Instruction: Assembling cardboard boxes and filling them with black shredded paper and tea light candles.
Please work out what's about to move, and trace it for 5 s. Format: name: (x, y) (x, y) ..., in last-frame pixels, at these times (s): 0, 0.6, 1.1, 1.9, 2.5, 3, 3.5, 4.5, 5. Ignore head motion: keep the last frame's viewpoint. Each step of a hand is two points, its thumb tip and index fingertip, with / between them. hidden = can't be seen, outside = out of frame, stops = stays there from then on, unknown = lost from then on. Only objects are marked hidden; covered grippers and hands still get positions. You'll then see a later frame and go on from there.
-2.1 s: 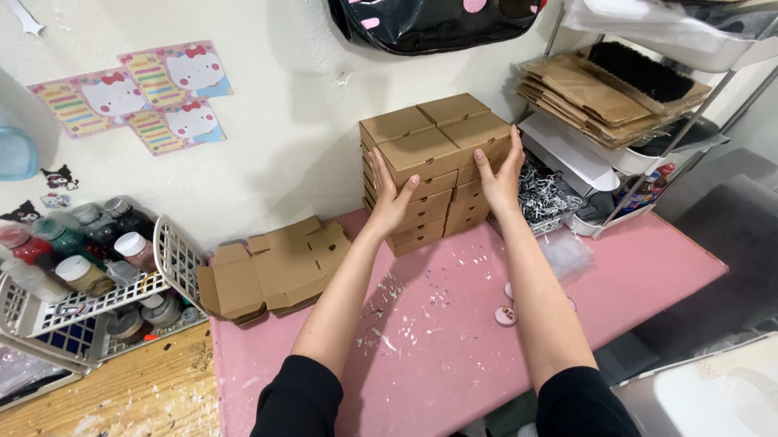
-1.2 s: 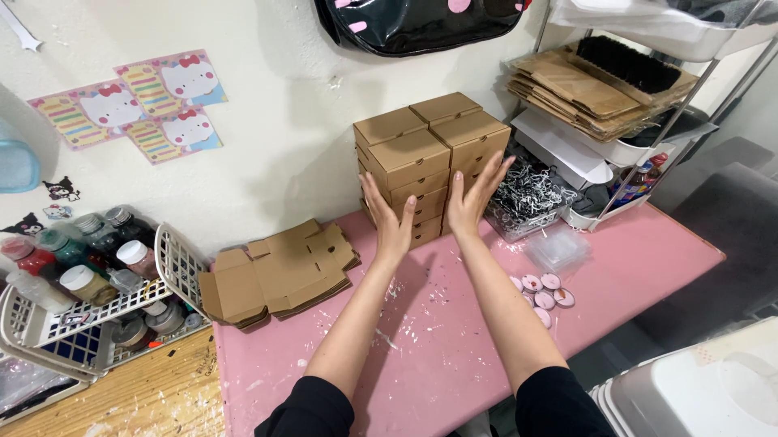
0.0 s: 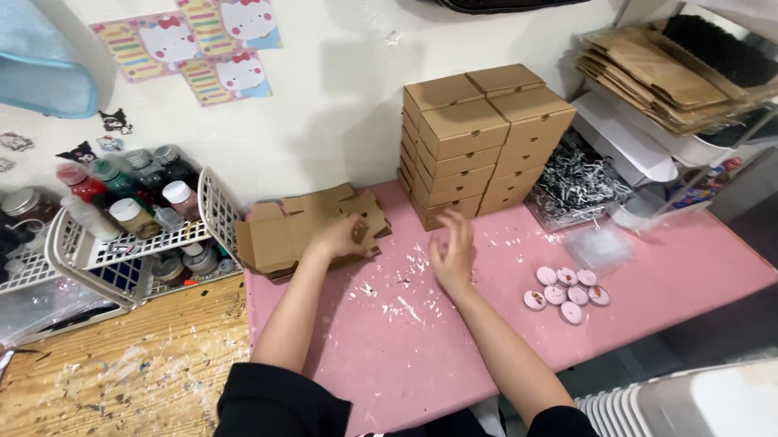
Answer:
brown cardboard mailer box: (310, 226) (318, 195) (430, 271) (500, 269) (496, 246) (495, 259) (489, 259) (475, 267) (480, 276)
left hand: (371, 242)/(363, 221) (316, 189)/(312, 189) (409, 315)/(387, 286) (444, 344)/(469, 248) (465, 286)/(460, 267) (459, 301)/(454, 243) (454, 295)/(449, 239) (441, 269)/(438, 256) (460, 278)/(452, 253)
right hand: (435, 234)/(446, 211) (376, 290)/(372, 254) (434, 270)/(443, 218) (516, 292)/(547, 253) (516, 294)/(535, 255) (502, 312)/(535, 266) (493, 317)/(518, 262) (512, 279)/(524, 264) (575, 194)/(605, 168)

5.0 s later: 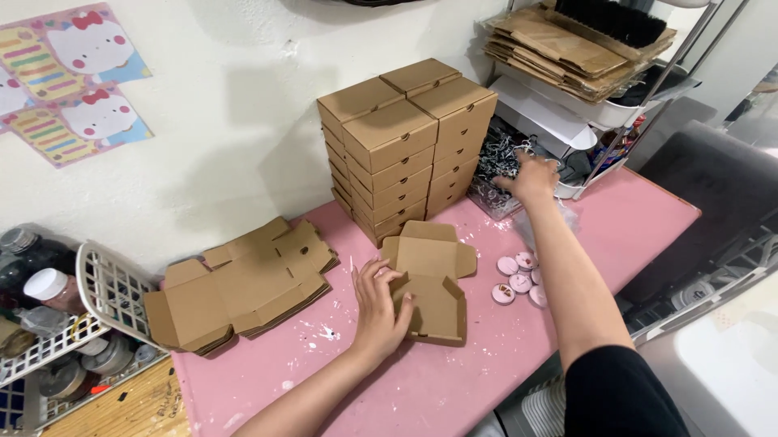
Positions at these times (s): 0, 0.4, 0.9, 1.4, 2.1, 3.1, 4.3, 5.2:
clump of black and white shredded paper: hidden (502, 162) (501, 159) (528, 123) (523, 163) (473, 240) (425, 292) (425, 292)
left hand: (409, 296)/(394, 273) (494, 209)/(488, 185) (496, 172)/(491, 148) (518, 181)/(484, 138) (497, 195)/(500, 182) (466, 218)/(466, 203) (363, 194)/(353, 202) (346, 169)/(315, 165)
right hand: (497, 179)/(517, 149) (520, 151)/(515, 139) (505, 160)/(505, 153) (551, 86)/(554, 77) (539, 144)/(537, 132) (501, 240)/(495, 230) (441, 177)/(464, 161) (471, 145)/(494, 122)

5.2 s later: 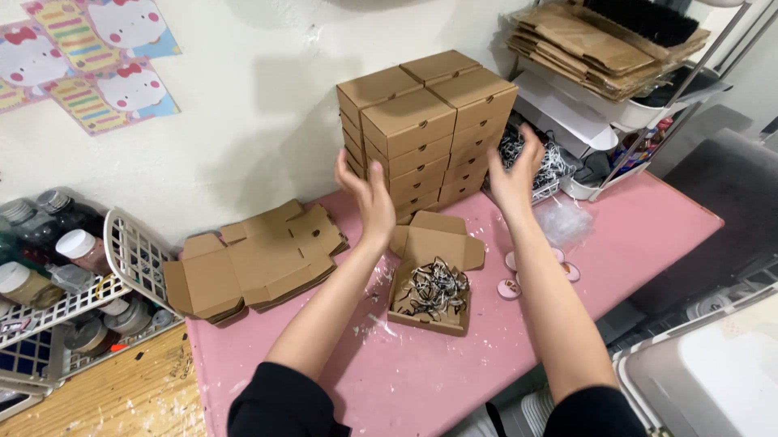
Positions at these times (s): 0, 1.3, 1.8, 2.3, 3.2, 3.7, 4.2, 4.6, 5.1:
brown cardboard mailer box: (433, 277) (443, 281) (429, 298) stops
clump of black and white shredded paper: (434, 290) (445, 303) (419, 321) stops
small clear plastic bag: hidden (558, 223) (439, 229) (416, 280) (410, 282) (416, 296) (416, 292) (408, 285) (410, 295)
pink tea light candle: hidden hidden hidden hidden hidden hidden hidden (511, 262) (424, 238)
left hand: (367, 163)/(336, 157) (441, 334)/(433, 314) (436, 253)/(433, 235) (430, 266)/(430, 266) (428, 274)/(426, 274) (419, 267)/(416, 254) (408, 262)/(404, 261) (404, 264)/(404, 258) (407, 279)/(409, 270)
right hand: (496, 147)/(522, 125) (550, 230)/(550, 227) (469, 255)/(480, 235) (438, 277)/(439, 238) (438, 273)/(440, 258) (436, 274)/(433, 268) (469, 256)/(476, 234) (508, 274)/(516, 258) (433, 252)/(425, 217)

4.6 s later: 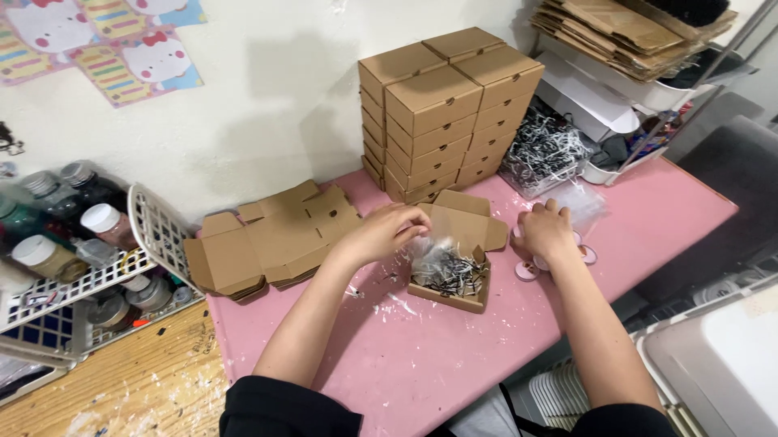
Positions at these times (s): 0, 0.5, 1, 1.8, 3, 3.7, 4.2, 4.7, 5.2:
brown cardboard mailer box: (455, 255) (455, 255) (455, 255) (455, 255) (445, 260) (454, 258) (384, 243) (387, 249) (387, 251)
small clear plastic bag: (433, 251) (436, 258) (432, 268) (439, 259) (435, 278) (446, 283) (381, 255) stops
pink tea light candle: (525, 234) (455, 201) (439, 226) (430, 240) (452, 285) (396, 255) stops
left hand: (424, 233)/(424, 228) (429, 246)/(430, 238) (427, 250)/(430, 247) (430, 226)/(428, 216) (429, 312)/(411, 242) (442, 322)/(423, 247) (382, 279)/(339, 233) stops
right hand: (521, 246)/(528, 231) (458, 218)/(451, 184) (458, 234)/(429, 214) (443, 226)/(433, 220) (449, 280)/(448, 267) (493, 263)/(487, 262) (422, 229)/(411, 225) (418, 246)/(415, 220) (432, 231)/(411, 219)

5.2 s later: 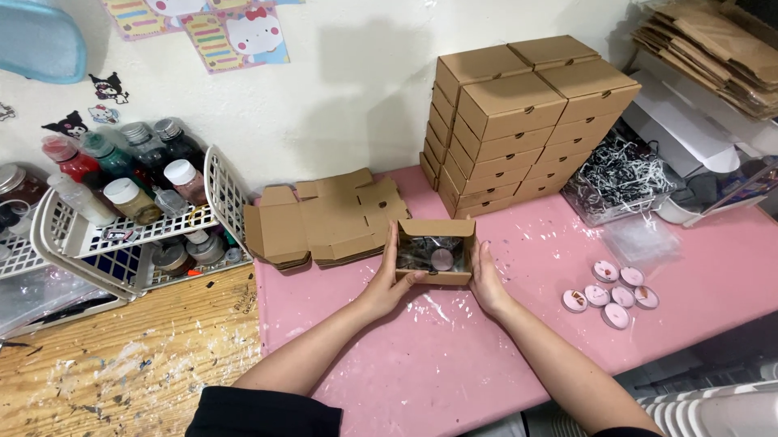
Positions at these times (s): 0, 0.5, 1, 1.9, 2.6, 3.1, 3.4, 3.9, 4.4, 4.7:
brown cardboard mailer box: (435, 252) (431, 256) (432, 255) (453, 265) (465, 285) (438, 278) (405, 221) (399, 175) (388, 183) (401, 195)
brown cardboard mailer box: (325, 216) (325, 216) (325, 216) (325, 216) (323, 234) (319, 253) (309, 250) stops
stack of flat cardboard box blanks: (326, 222) (326, 222) (326, 222) (326, 222) (323, 243) (323, 265) (311, 261) (311, 256) (313, 270) (313, 270)
left hand: (423, 274)/(390, 223) (409, 261)/(402, 227) (413, 261)/(408, 241) (427, 285)/(421, 251) (360, 291)/(369, 281) (388, 241)/(382, 232) (380, 211)/(366, 208) (390, 221)/(375, 206) (369, 294)/(349, 264) (377, 308)/(352, 273)
right hand: (486, 242)/(465, 225) (461, 247)/(448, 233) (460, 249)/(444, 239) (462, 288)/(464, 254) (476, 308)/(465, 260) (457, 285)/(431, 256) (398, 238)/(398, 207) (376, 196)/(397, 172) (391, 184)/(401, 164) (387, 225)/(381, 222)

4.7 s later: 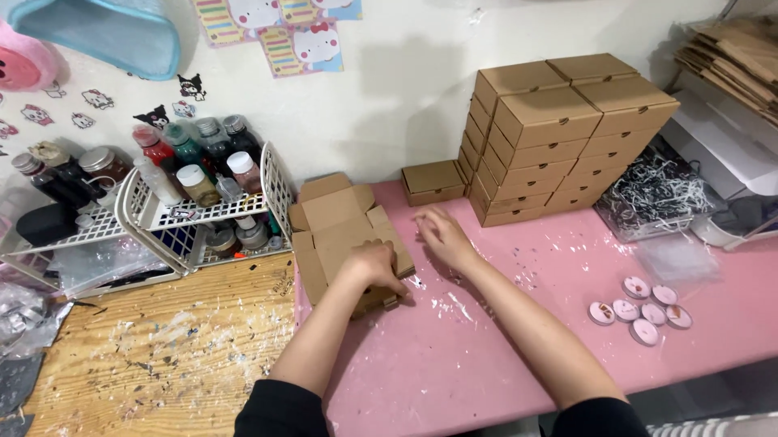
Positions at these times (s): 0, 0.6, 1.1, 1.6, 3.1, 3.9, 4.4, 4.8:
brown cardboard mailer box: (345, 240) (349, 244) (366, 250) (391, 250) (482, 239) (460, 228) (442, 230) (434, 221)
left hand: (405, 299)/(384, 265) (386, 250)/(381, 248) (401, 215)/(396, 210) (416, 191)/(405, 186) (463, 287)/(421, 197) (466, 293)/(448, 243) (452, 269)/(441, 236) (436, 269)/(407, 234)
right hand: (421, 222)/(416, 219) (400, 302)/(398, 286) (415, 275)/(419, 245) (393, 296)/(398, 255) (515, 283)/(509, 247) (550, 277)/(489, 241) (493, 256)/(476, 251) (482, 261)/(464, 254)

